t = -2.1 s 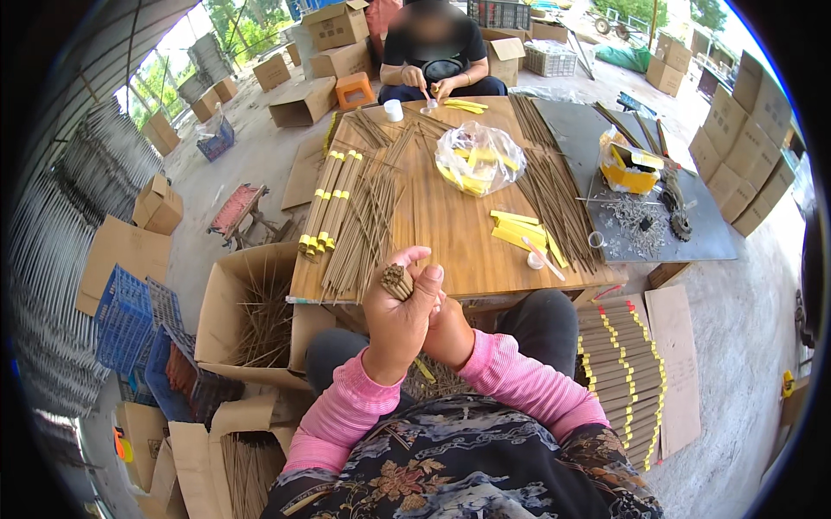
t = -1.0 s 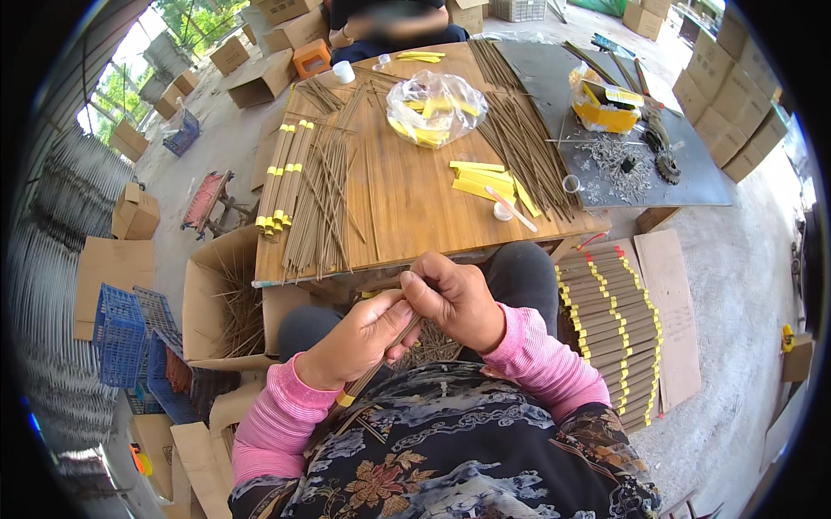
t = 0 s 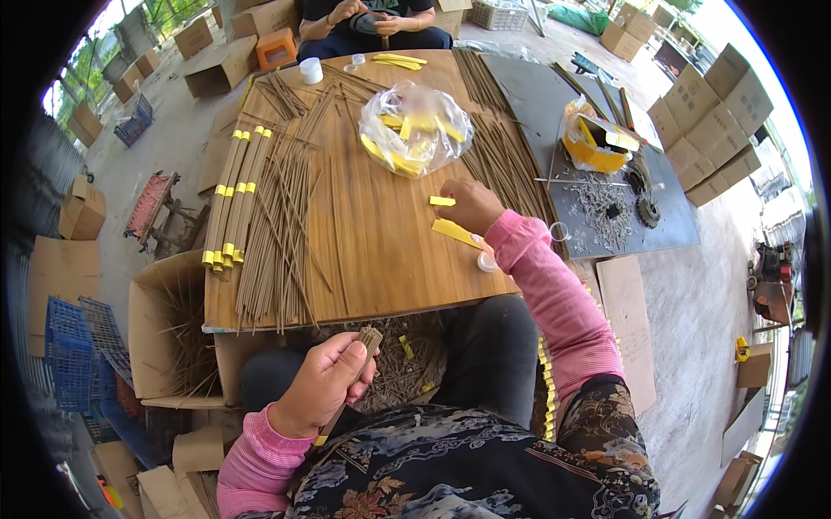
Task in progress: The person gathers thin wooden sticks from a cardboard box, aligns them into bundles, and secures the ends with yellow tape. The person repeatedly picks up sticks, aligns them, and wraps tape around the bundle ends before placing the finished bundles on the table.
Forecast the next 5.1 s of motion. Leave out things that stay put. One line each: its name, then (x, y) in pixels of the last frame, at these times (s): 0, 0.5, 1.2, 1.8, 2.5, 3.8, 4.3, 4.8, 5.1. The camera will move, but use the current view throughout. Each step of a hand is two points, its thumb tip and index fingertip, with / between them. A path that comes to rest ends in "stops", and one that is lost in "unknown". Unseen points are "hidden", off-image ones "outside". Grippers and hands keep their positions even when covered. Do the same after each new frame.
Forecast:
bundle of thin brown sticks: (345, 384) (336, 370) (332, 431) (336, 448) (345, 462) (389, 436) (387, 464) stops
yellow paper strip: (444, 201) (419, 254) (347, 404) (345, 417) (353, 429) (367, 427) (386, 432) (410, 460) (408, 464)
left hand: (364, 343)/(377, 355) (348, 332)/(364, 345) (351, 386)/(370, 375) (348, 405)/(377, 398) (342, 409)/(373, 423) (387, 432)/(347, 357) (398, 427)/(417, 430) (401, 444)/(424, 441) (386, 426)/(417, 439)
right hand: (439, 212)/(446, 198) (440, 181)/(445, 178) (354, 392)/(351, 376) (361, 408)/(358, 379) (366, 420)/(359, 374) (407, 442)/(392, 426) (415, 442)/(400, 426) (421, 448)/(409, 442) (423, 449)/(409, 447)

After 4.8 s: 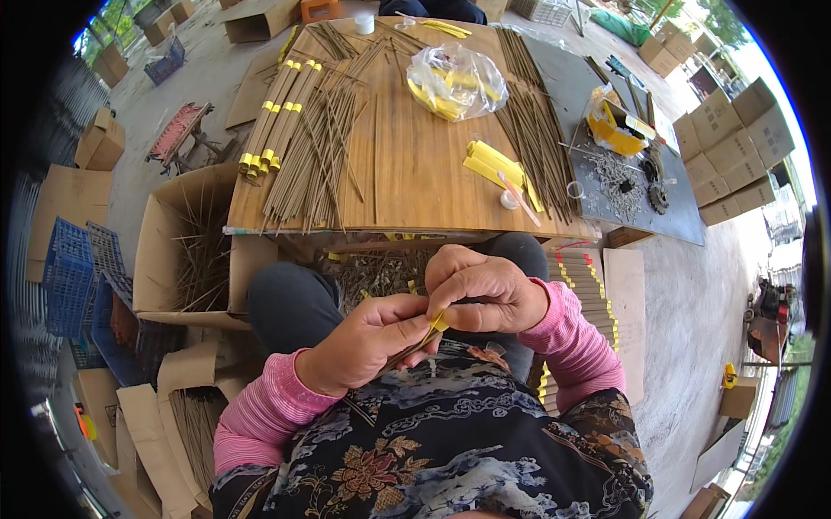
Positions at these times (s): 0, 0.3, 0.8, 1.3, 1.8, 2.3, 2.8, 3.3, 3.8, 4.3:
bundle of thin brown sticks: (406, 350) (405, 343) (408, 347) (410, 272) (422, 299) (442, 300) (421, 246) (419, 235) (416, 234) (412, 231)
yellow paper strip: (439, 323) (437, 328) (448, 331) (404, 270) (422, 300) (444, 296) (427, 207) (421, 196) (426, 201) (415, 188)
left hand: (427, 316)/(448, 323) (414, 296)/(442, 319) (429, 305)/(449, 312) (402, 285)/(402, 246) (410, 298)/(437, 280) (447, 301)/(462, 291) (414, 201)/(426, 198) (408, 191)/(419, 187) (413, 198)/(424, 188) (400, 183)/(417, 178)
right hand: (447, 322)/(436, 313) (450, 322)/(437, 316) (469, 337)/(443, 316) (418, 288)/(434, 277) (436, 326)/(460, 283) (450, 323)/(461, 238) (523, 204)/(533, 207) (544, 204)/(544, 210) (537, 207)/(536, 211) (544, 213)/(541, 217)

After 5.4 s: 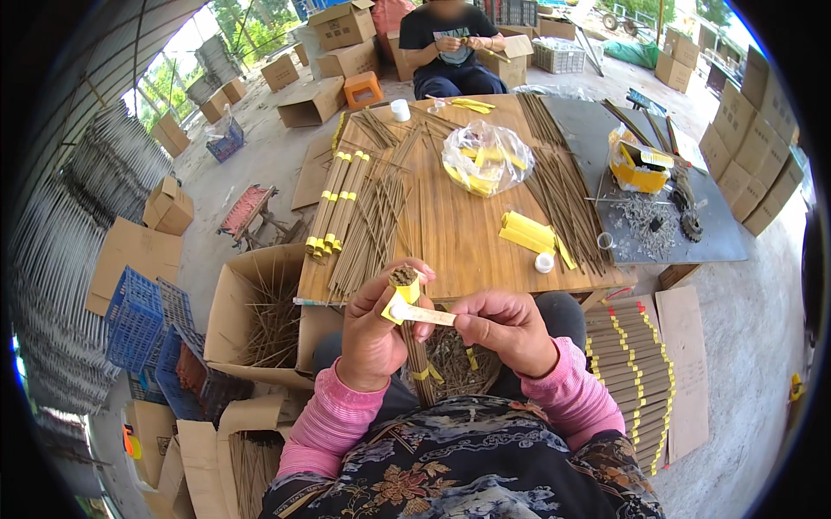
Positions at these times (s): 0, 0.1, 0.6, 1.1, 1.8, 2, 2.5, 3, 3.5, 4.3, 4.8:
bundle of thin brown sticks: (414, 343) (413, 342) (409, 339) (414, 339) (418, 337) (417, 334) (422, 335) (420, 325) (444, 309) (460, 294) (448, 326)
yellow paper strip: (403, 298) (401, 298) (395, 290) (397, 293) (401, 291) (401, 289) (406, 293) (403, 280) (448, 277) (467, 294) (456, 322)
pink glue spatula: (430, 315) (429, 317) (476, 293) (426, 305) (417, 322) (447, 316) (427, 304) (469, 303) (541, 256) (552, 261) (552, 261)
left hand: (388, 291)/(420, 274) (385, 289)/(418, 272) (371, 291)/(411, 275) (373, 290)/(411, 277) (379, 288)/(416, 274) (376, 285)/(415, 275) (388, 281)/(426, 271) (378, 278)/(417, 270) (436, 276)/(449, 267) (474, 300)/(461, 276) (449, 327)/(454, 297)
right hand: (462, 323)/(449, 321) (462, 325)/(448, 322) (494, 314)/(482, 303) (448, 327)/(442, 306) (447, 338)/(437, 319) (468, 332)/(461, 311) (456, 324)/(449, 303) (493, 319)/(488, 300) (554, 268)/(555, 261) (462, 332)/(482, 261) (442, 354)/(439, 289)

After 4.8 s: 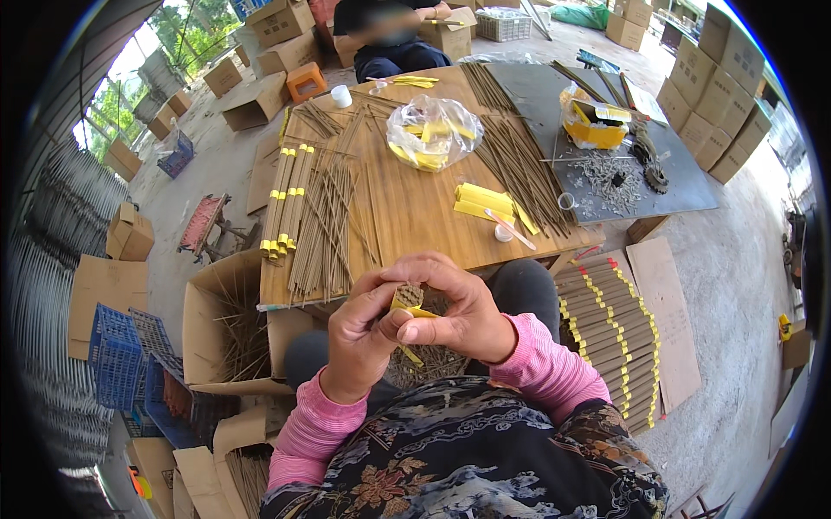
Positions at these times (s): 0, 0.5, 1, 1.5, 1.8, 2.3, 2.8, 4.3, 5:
bundle of thin brown sticks: (404, 315) (397, 348) (403, 355) (386, 353) (391, 349) (406, 356) (394, 350) (370, 303) (365, 310)
yellow paper strip: (412, 310) (407, 315) (412, 327) (390, 323) (397, 319) (410, 337) (399, 319) (339, 271) (335, 285)
left hand: (405, 317)/(407, 283) (391, 320)/(422, 302) (390, 323)/(439, 310) (361, 313)/(420, 282) (376, 311)/(426, 286) (389, 326)/(440, 320) (378, 305)/(433, 281) (330, 288)/(333, 230) (371, 273)/(342, 208)
right hand: (401, 347)/(388, 278) (412, 334)/(393, 286) (426, 341)/(401, 302) (423, 329)/(389, 285) (411, 332)/(384, 289) (435, 343)/(397, 314) (427, 312)/(392, 281) (369, 332)/(350, 307) (359, 343)/(343, 310)

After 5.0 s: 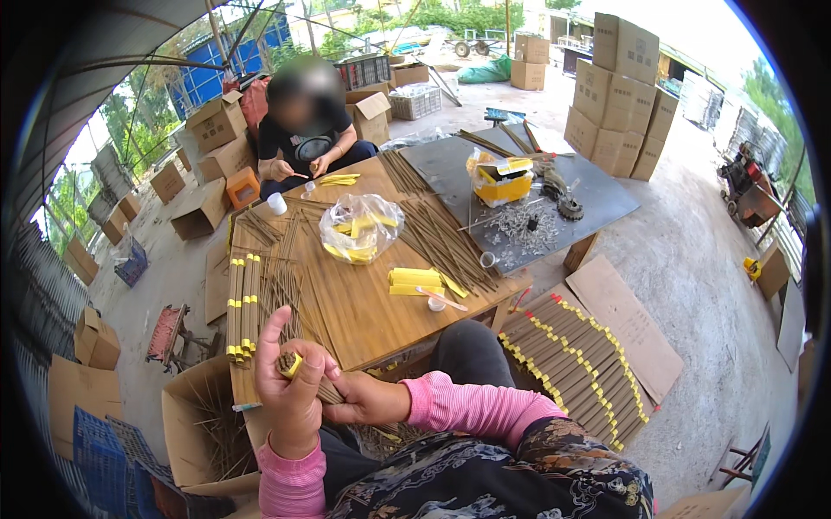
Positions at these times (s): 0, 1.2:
yellow paper strip: (293, 367) (306, 383)
left hand: (317, 353)/(288, 309) (325, 363)/(301, 340)
right hand: (326, 417)/(306, 392) (322, 418)/(306, 375)

